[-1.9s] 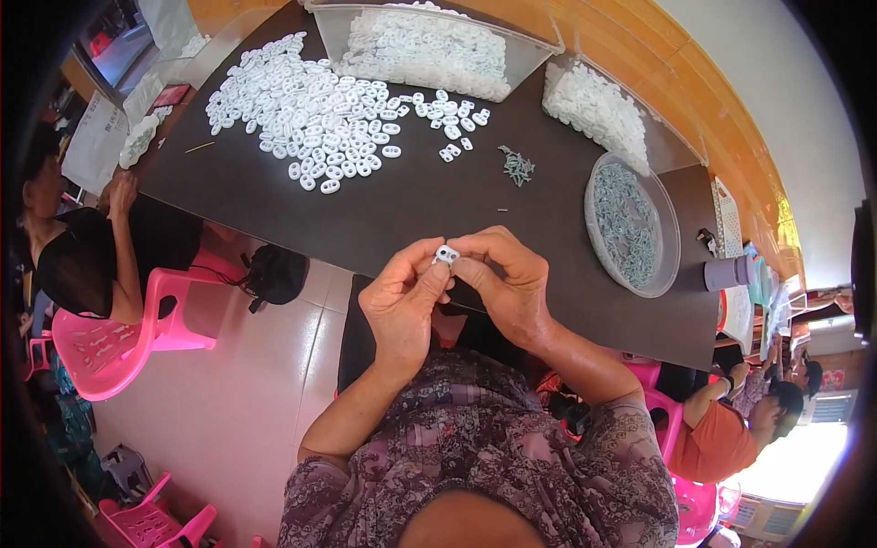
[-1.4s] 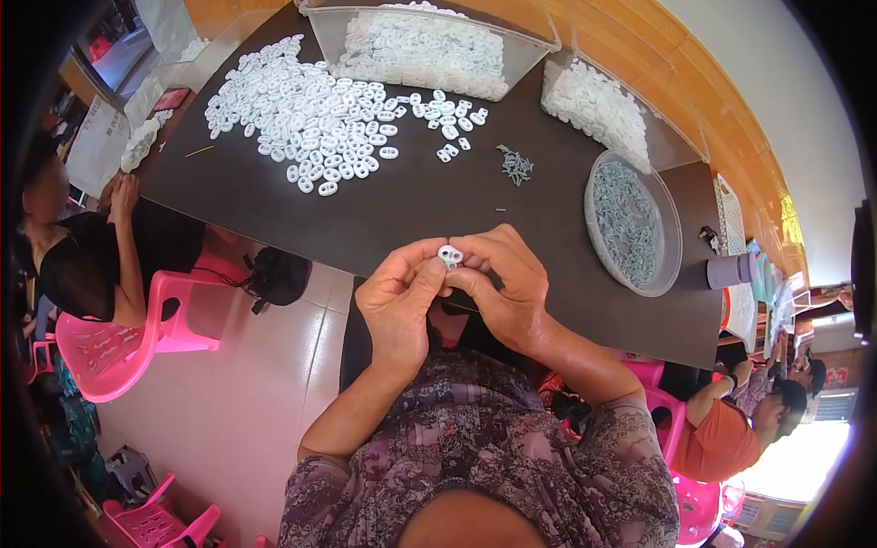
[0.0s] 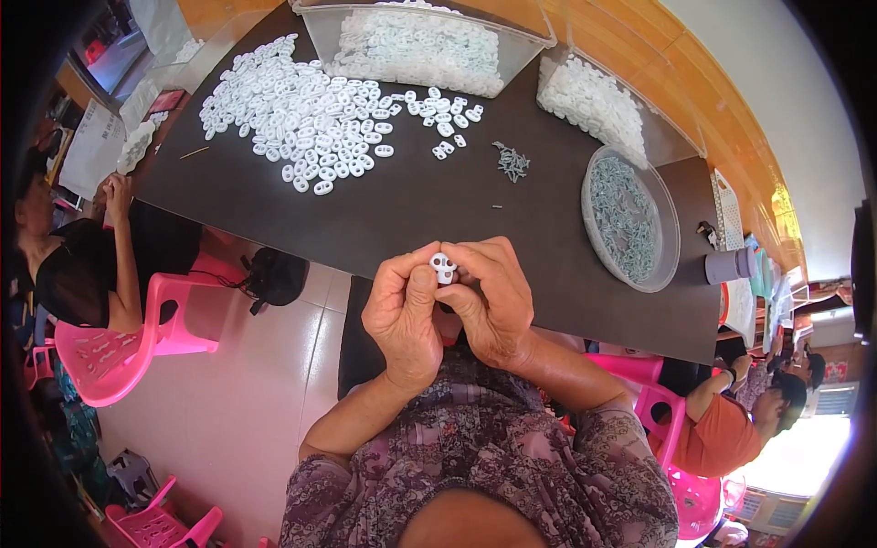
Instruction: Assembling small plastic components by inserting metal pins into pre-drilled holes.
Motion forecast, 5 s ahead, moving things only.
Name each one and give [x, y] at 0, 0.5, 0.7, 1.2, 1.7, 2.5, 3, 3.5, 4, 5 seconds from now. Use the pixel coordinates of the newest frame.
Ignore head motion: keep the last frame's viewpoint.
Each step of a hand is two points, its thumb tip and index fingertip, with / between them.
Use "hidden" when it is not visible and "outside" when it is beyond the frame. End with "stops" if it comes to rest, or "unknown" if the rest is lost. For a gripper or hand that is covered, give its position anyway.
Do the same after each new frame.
white plastic cord-lock assembly: [443, 267] [445, 277] [443, 278] [446, 271] [636, 82] hidden hidden hidden hidden hidden
small white plastic insert: [438, 152] [438, 152] [438, 152] [438, 152] [438, 152] hidden hidden [430, 234] [428, 250] [425, 260]
small grey metal pin: [497, 207] [497, 207] [497, 207] [497, 207] [497, 207] hidden hidden [448, 232] [446, 248] [436, 259]
left hand: [424, 271]/[433, 252] [427, 282]/[434, 267] [426, 282]/[435, 268] [432, 273]/[440, 269] [461, 208]/[469, 198] [430, 157]/[423, 150] [433, 193]/[431, 187] [433, 232]/[433, 224] [429, 250]/[432, 237] [430, 264]/[428, 254]
right hand: [440, 283]/[449, 246] [441, 286]/[454, 260] [441, 284]/[452, 261] [441, 277]/[454, 257] [643, 88]/[648, 77] [500, 214]/[499, 203] [497, 217]/[499, 214] [463, 236]/[459, 227] [455, 256]/[454, 238] [448, 261]/[447, 247]

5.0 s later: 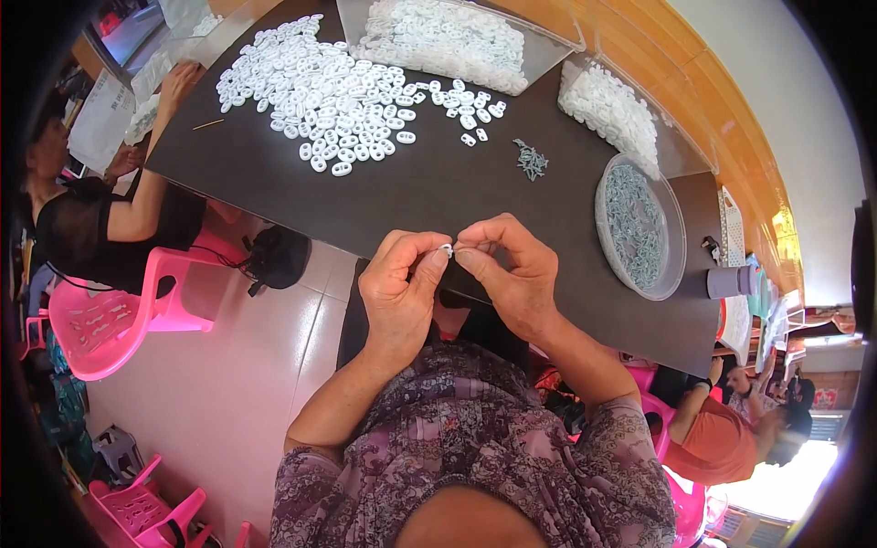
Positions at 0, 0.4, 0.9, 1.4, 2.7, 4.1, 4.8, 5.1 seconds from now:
small white plastic insert: [445, 249] [445, 253] [440, 252] [445, 248] [432, 212] hidden [430, 209] [427, 209]
small grey metal pin: [454, 249] [450, 252] [446, 252] [449, 249] [444, 212] hidden [438, 209] [437, 210]
white oval plastic shell: [467, 122] [467, 122] [467, 122] [467, 122] [478, 137] [476, 189] [659, 83] hidden
left hand: [447, 254]/[446, 244] [449, 255]/[444, 245] [439, 254]/[440, 242] [446, 252]/[443, 244] [432, 216]/[435, 207] unknown
right hand: [465, 253]/[466, 239] [460, 257]/[460, 244] [458, 256]/[457, 244] [457, 251]/[458, 243] [488, 132]/[486, 142] [484, 191]/[483, 180] [670, 68]/[674, 61] [513, 115]/[510, 106]

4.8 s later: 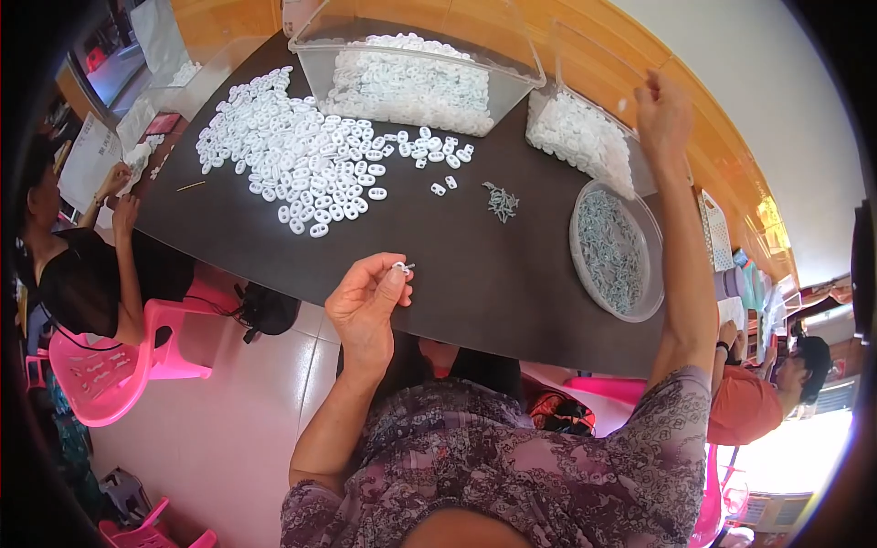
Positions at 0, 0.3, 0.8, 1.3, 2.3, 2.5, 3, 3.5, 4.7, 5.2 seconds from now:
small white plastic insert: [400, 269] [397, 269] [403, 270] [405, 271] [405, 290] [405, 291] [405, 293] [411, 296] [423, 302] [421, 305]
small grey metal pin: [410, 266] [408, 267] [414, 267] [415, 266] [415, 286] [414, 288] [411, 289] hidden hidden hidden
white oval plastic shell: [463, 155] [463, 155] [467, 165] [425, 242] [425, 276] [422, 280] [416, 285] [414, 291] [419, 296] [413, 299]
left hand: [398, 269]/[400, 257] [396, 269]/[398, 260] [399, 271]/[401, 261] [399, 266]/[404, 263] [408, 295]/[405, 278] [408, 296]/[405, 281] [408, 298]/[405, 283] [410, 298]/[407, 276] [410, 302]/[410, 277] [405, 304]/[406, 285]
right hand: [632, 86]/[637, 78] [479, 156]/[476, 147] [471, 164]/[467, 152] [431, 239]/[430, 231] [437, 277]/[431, 261] [434, 279]/[429, 262] [429, 288]/[424, 271] [432, 291]/[421, 280] [433, 306]/[427, 281] [426, 311]/[423, 284]

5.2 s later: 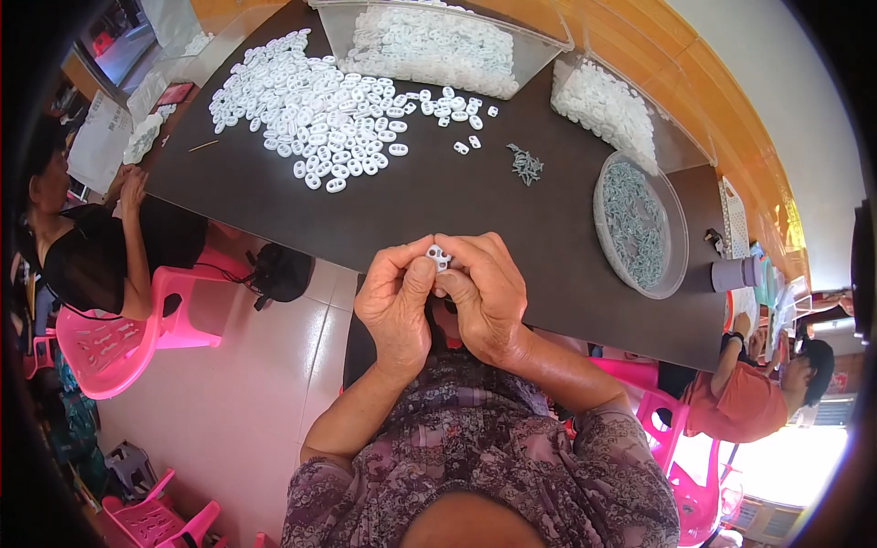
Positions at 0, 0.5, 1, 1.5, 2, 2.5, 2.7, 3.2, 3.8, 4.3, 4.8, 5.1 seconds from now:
small white plastic insert: [443, 263] [433, 264] [441, 268] [443, 276] [437, 283] [461, 263] [590, 159] hidden hidden hidden hidden hidden
white oval plastic shell: [436, 255] [428, 256] [441, 262] [441, 272] [436, 278] [461, 259] [590, 156] hidden hidden hidden hidden hidden
left hand: [426, 261]/[428, 241] [417, 260]/[420, 248] [421, 268]/[430, 255] [427, 277]/[428, 261] [421, 285]/[422, 269] [442, 263]/[451, 249] [429, 199]/[433, 183] [455, 146]/[456, 144] [442, 166]/[450, 160] [444, 179]/[441, 176] [455, 220]/[451, 213] [452, 223]/[447, 223]
right hand: [447, 270]/[446, 240] [436, 272]/[437, 243] [432, 274]/[447, 249] [433, 281]/[448, 257] [433, 287]/[442, 261] [464, 262]/[469, 245] [605, 163]/[606, 154] [664, 86]/[669, 82] [548, 151]/[545, 142] [539, 168]/[533, 160] [525, 183]/[531, 182] [520, 183]/[526, 186]

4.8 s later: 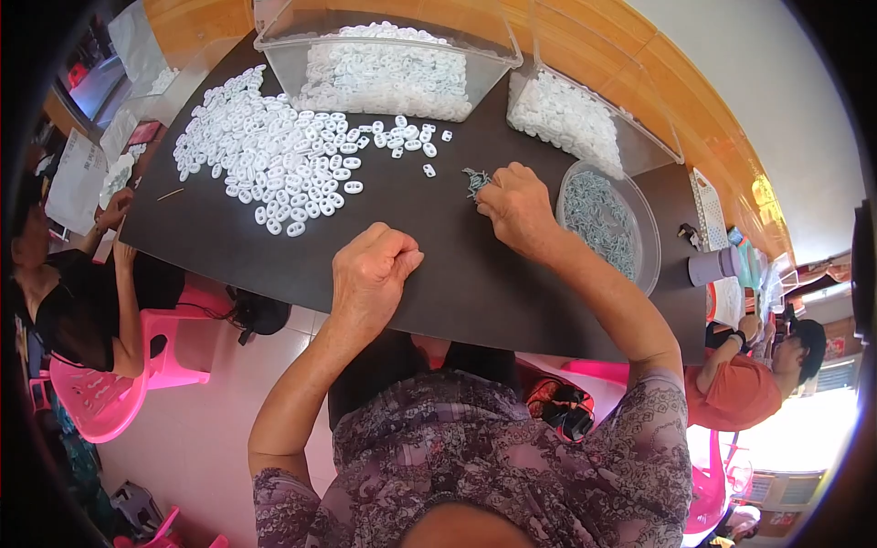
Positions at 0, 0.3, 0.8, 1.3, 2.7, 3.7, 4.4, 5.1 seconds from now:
small white plastic insert: hidden hidden [395, 275] [397, 280] [393, 266] [380, 256] [381, 288] [385, 301]
small grey metal pin: hidden hidden [409, 275] [408, 280] [403, 263] [394, 253] [396, 283] [396, 291]
white oval plastic shell: [429, 149] [429, 149] [429, 149] [429, 149] [429, 149] hidden [412, 265] [410, 278]
left hand: [414, 254]/[408, 247] [411, 258]/[406, 258] [396, 273]/[400, 267] [400, 279]/[402, 276] [398, 265]/[400, 263] [382, 256]/[384, 250] [382, 286]/[385, 273] [389, 301]/[389, 283]
right hand: [485, 206]/[490, 205] [478, 207]/[484, 210] [426, 279]/[420, 268] [417, 284]/[415, 274] [407, 263]/[408, 253] [432, 179]/[430, 167] [416, 262]/[405, 266] [417, 271]/[408, 264]

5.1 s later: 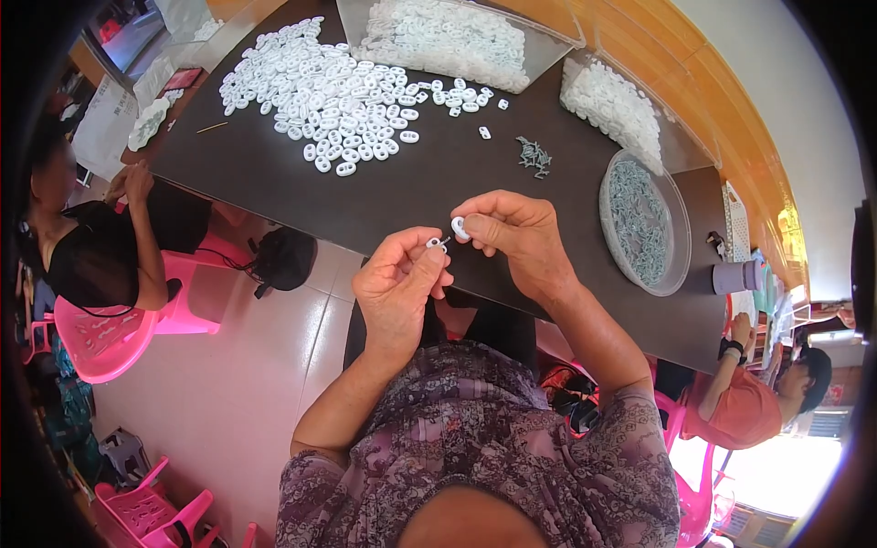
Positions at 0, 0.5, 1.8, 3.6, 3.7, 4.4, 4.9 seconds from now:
white oval plastic shell: [460, 229] [447, 232] [434, 238] [442, 237] [440, 237] [439, 244] [432, 249]
right hand: [468, 223]/[459, 216] [456, 226]/[448, 218] [452, 237]/[442, 229] [448, 254]/[452, 224] [446, 256]/[453, 226] [442, 262]/[449, 229] [438, 271]/[440, 233]

